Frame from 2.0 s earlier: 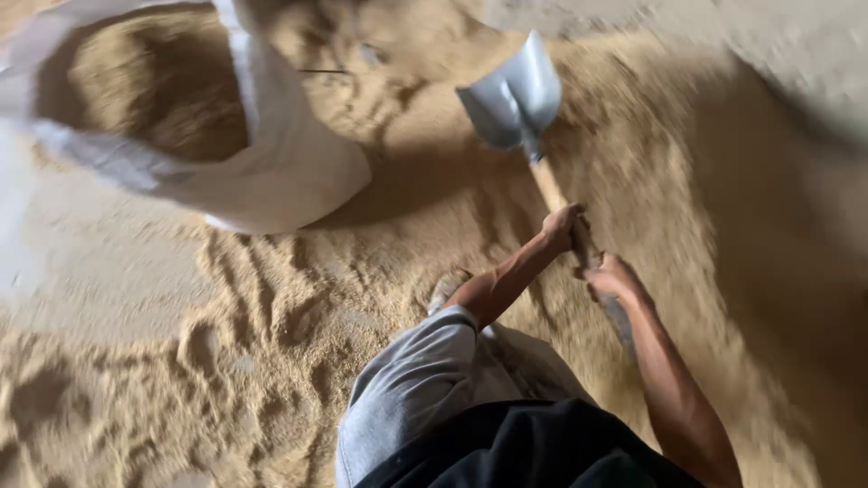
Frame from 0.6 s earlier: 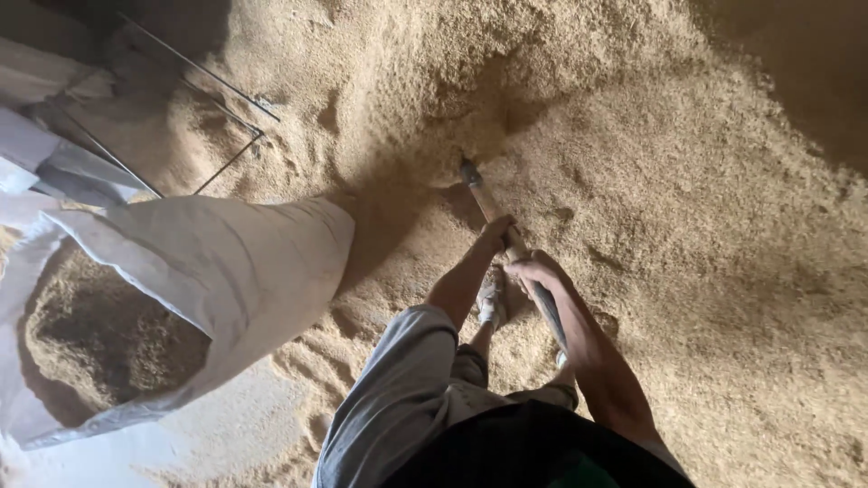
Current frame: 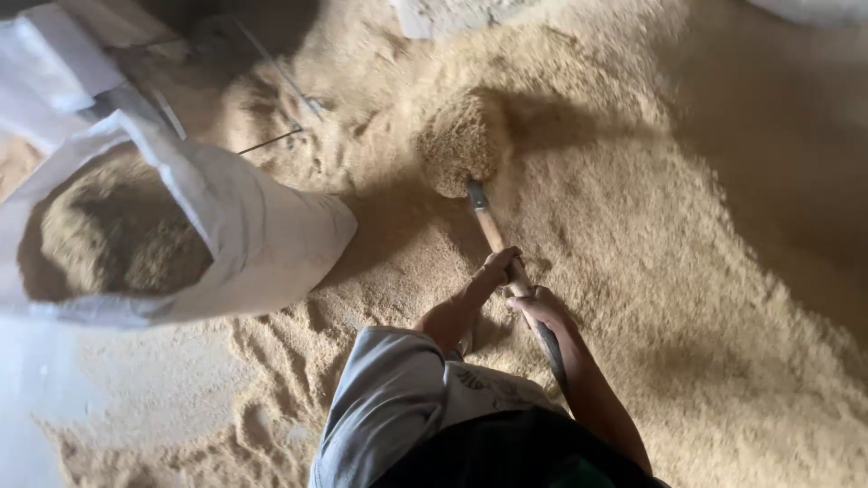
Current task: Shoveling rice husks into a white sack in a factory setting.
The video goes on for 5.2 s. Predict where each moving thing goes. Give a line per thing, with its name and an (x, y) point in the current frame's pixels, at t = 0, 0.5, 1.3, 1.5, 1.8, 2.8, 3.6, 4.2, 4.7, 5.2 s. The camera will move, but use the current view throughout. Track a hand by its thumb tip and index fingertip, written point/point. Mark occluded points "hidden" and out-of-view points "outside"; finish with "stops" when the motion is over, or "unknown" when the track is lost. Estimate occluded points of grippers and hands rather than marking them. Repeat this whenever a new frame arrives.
metal shovel with wooden handle: (492, 235) (450, 215) (153, 137) (101, 153) (53, 132) (538, 328) (569, 430) outside outside outside
left hand: (522, 248)/(522, 252) (494, 203)/(495, 208) (236, 98)/(246, 102) (174, 101)/(189, 107) (127, 84)/(144, 86) (591, 312)/(590, 315) (587, 386)/(588, 410) outside outside outside
right hand: (509, 301)/(520, 299) (502, 291)/(509, 285) (268, 187)/(284, 170) (232, 177)/(232, 137) (224, 147)/(200, 98) (591, 379)/(605, 373) (577, 470)/(624, 434) outside outside outside

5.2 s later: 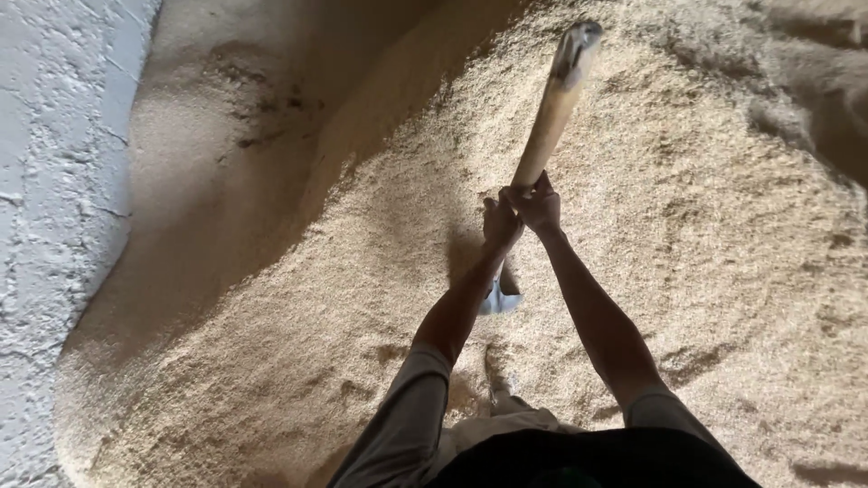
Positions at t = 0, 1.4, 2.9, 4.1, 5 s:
metal shovel with wooden handle: (522, 187) (442, 215) hidden hidden hidden
left hand: (526, 209)/(508, 189) (432, 283)/(410, 267) outside outside outside
right hand: (506, 188)/(529, 170) (422, 284)/(423, 251) outside outside outside

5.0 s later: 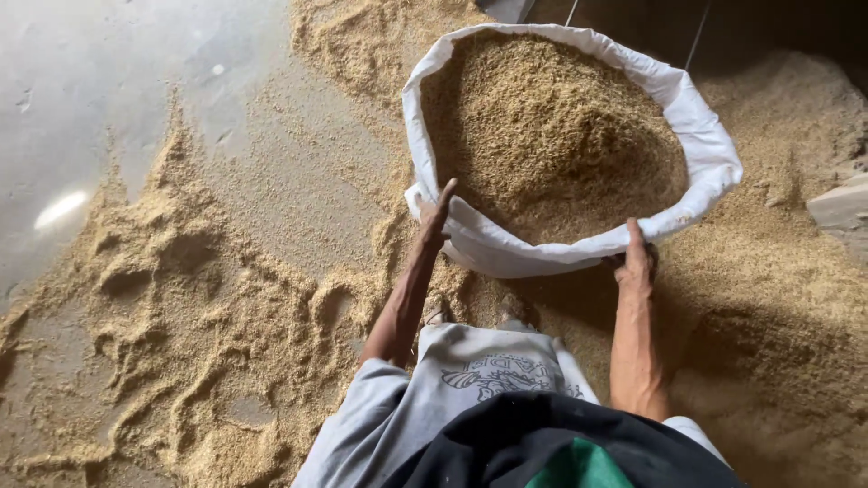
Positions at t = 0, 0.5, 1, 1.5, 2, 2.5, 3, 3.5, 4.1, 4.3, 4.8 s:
white woven sack of rice husks: (559, 149) (540, 164) (534, 191) (553, 147) (539, 189) (526, 166) (533, 130) (550, 100) (550, 100) (529, 85) (550, 83)
left hand: (453, 185)/(412, 199) (423, 208)/(426, 206) (421, 251)/(418, 254) (426, 223)/(430, 220) (396, 213)/(390, 242) (426, 120)/(422, 119) (350, 66)/(346, 61) (422, 77)/(396, 17) (495, 168)/(504, 124) (461, 181)/(474, 157) (485, 125)/(498, 133)
right hand: (636, 221)/(634, 233) (650, 237)/(639, 231) (642, 294)/(629, 297) (663, 220)/(643, 216) (710, 253)/(707, 273) (622, 163)/(624, 173) (723, 139)/(726, 143) (691, 102)/(728, 87) (539, 174)/(545, 136) (554, 193)/(550, 188) (648, 164)/(639, 164)

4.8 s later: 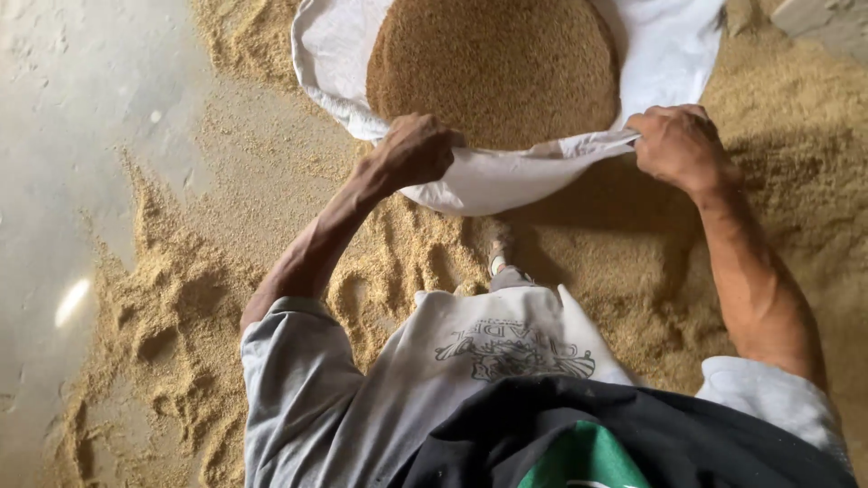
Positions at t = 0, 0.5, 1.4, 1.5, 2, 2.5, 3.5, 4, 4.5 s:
metal shovel with wooden handle: hidden outside outside outside outside outside outside (674, 434) (589, 435)
white woven sack of rice husks: (499, 88) (448, 65) stops
left hand: (447, 145)/(464, 149) (536, 336)/(549, 314) outside outside outside outside outside/(702, 478) outside (580, 486)/outside
right hand: (644, 138)/(634, 139) (605, 331)/(604, 337) outside outside outside outside outside outside outside

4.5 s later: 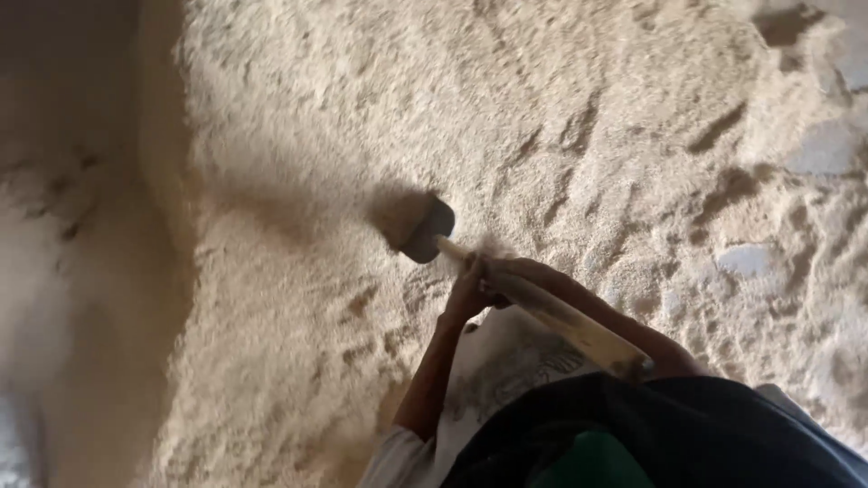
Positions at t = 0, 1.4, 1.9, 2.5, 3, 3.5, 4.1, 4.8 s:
metal shovel with wooden handle: (461, 258) (519, 209) (467, 163) (451, 110) (370, 138) (326, 254) (299, 467) (321, 471)
left hand: (499, 285)/(488, 253) (548, 194)/(547, 201) (498, 148)/(499, 155) (478, 92)/(481, 97) (388, 112)/(392, 117) (329, 236)/(337, 232) (299, 485)/(304, 473) outside
right hand: (502, 264)/(488, 279) (575, 258)/(588, 257) (539, 204)/(548, 204) (538, 156)/(550, 147) (475, 133)/(479, 120) (432, 196)/(436, 179) (385, 380)/(367, 357) (396, 354)/(352, 341)

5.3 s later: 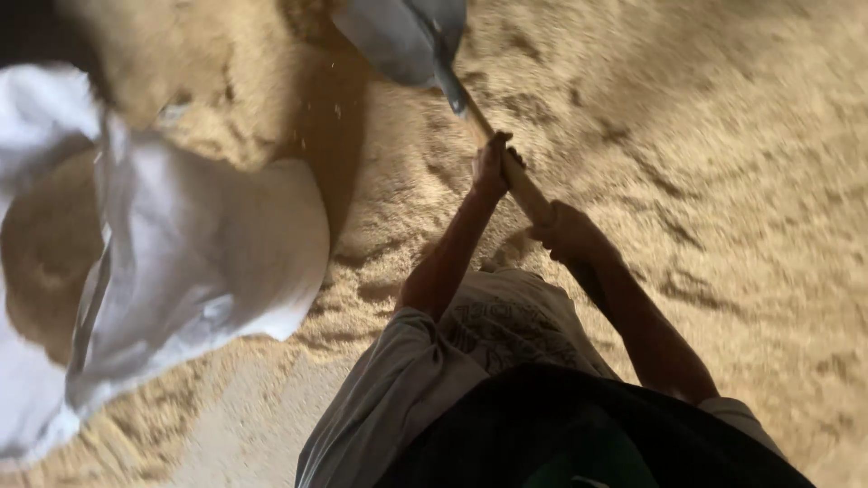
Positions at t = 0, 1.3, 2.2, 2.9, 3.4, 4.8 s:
metal shovel with wooden handle: (488, 138) (673, 178) (645, 31) outside outside (626, 87)
left hand: (507, 134)/(509, 137) (682, 200)/(682, 206) (656, 58)/(653, 61) outside outside (652, 87)/(653, 102)
right hand: (527, 229)/(542, 223) (674, 234)/(683, 247) (674, 95)/(681, 98) (602, 28)/(606, 28) outside (648, 155)/(661, 161)

